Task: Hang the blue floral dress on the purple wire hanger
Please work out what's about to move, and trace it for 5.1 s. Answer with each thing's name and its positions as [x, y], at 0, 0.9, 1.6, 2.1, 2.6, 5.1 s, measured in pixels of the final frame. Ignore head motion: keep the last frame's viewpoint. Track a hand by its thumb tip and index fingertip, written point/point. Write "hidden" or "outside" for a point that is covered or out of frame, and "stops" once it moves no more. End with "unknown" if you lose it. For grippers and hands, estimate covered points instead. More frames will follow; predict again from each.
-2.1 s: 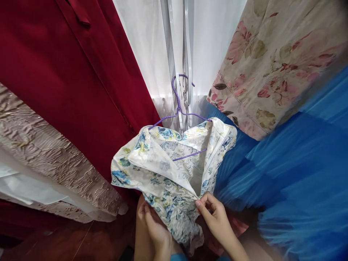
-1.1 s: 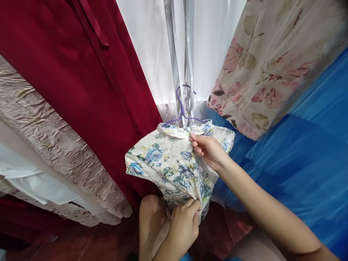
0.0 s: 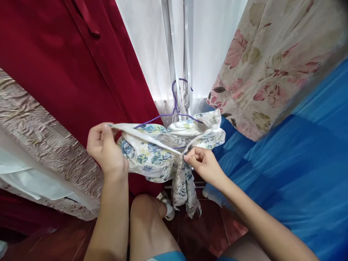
blue floral dress: [166, 156] [185, 202] [214, 192] [188, 176] [177, 159] [169, 174]
left hand: [110, 128]/[114, 128] [211, 205]/[219, 192] [190, 184]/[185, 188] [158, 185]/[164, 176] [131, 130]/[135, 127] unknown
right hand: [183, 155]/[189, 162] [194, 185]/[192, 188] [231, 154]/[234, 155] [196, 129]/[193, 125] [201, 128]/[201, 129] [191, 193]/[194, 203]

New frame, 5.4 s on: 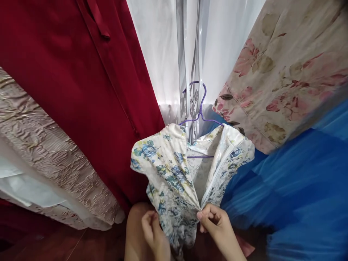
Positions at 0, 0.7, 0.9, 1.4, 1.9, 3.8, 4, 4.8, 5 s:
blue floral dress: [185, 181] [185, 173] [186, 176] [187, 181] [194, 198] [204, 171] [209, 170] [217, 187] [225, 195]
right hand: [198, 212]/[203, 223] [209, 208]/[212, 226] [208, 184]/[209, 198] [207, 148]/[205, 154] [206, 158]/[211, 166] [200, 190]/[203, 199] [208, 188]/[205, 187] [215, 204]/[204, 192] [225, 212]/[220, 202]

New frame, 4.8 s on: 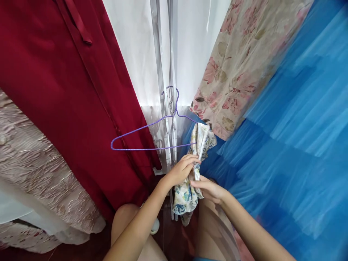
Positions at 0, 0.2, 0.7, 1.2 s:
blue floral dress: [193, 170] [199, 176] [195, 191] [193, 186]
left hand: [192, 164]/[202, 163] [193, 165]/[202, 164] [179, 183]/[176, 187] [174, 198]/[167, 200]
right hand: [190, 181]/[183, 176] [198, 185]/[195, 180] [217, 174]/[219, 178] [223, 122]/[223, 125]

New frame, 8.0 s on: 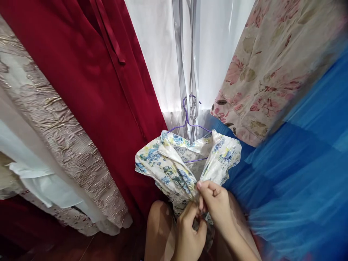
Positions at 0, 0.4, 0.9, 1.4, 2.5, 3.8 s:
blue floral dress: [185, 173] [189, 175] [192, 183] [186, 168] [196, 228] [221, 182]
left hand: [198, 218]/[202, 218] [200, 229]/[206, 229] [192, 161]/[192, 148] [132, 137]/[136, 139] [186, 196]/[192, 199] [198, 199]/[199, 198]
right hand: [198, 181]/[200, 198] [195, 141]/[194, 152] [200, 155]/[201, 166] [200, 170]/[206, 180] [202, 193]/[191, 204] [240, 129]/[237, 135]

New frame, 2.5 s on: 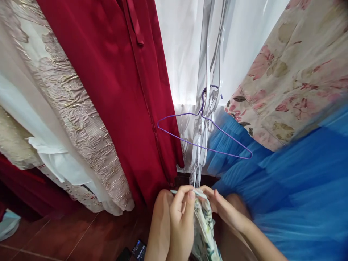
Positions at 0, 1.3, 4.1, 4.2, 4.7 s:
blue floral dress: [204, 225] [232, 182] hidden hidden hidden
left hand: [196, 192]/[201, 195] [206, 196]/[206, 195] unknown
right hand: [211, 191]/[198, 200] [261, 129]/[256, 135] unknown

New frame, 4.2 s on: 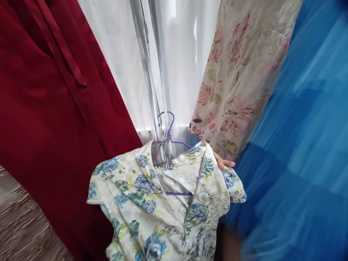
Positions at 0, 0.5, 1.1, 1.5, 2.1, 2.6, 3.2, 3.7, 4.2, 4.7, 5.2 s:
blue floral dress: hidden hidden [160, 217] [181, 199] [174, 203] [170, 206] [169, 206] [185, 215] [201, 222] outside outside

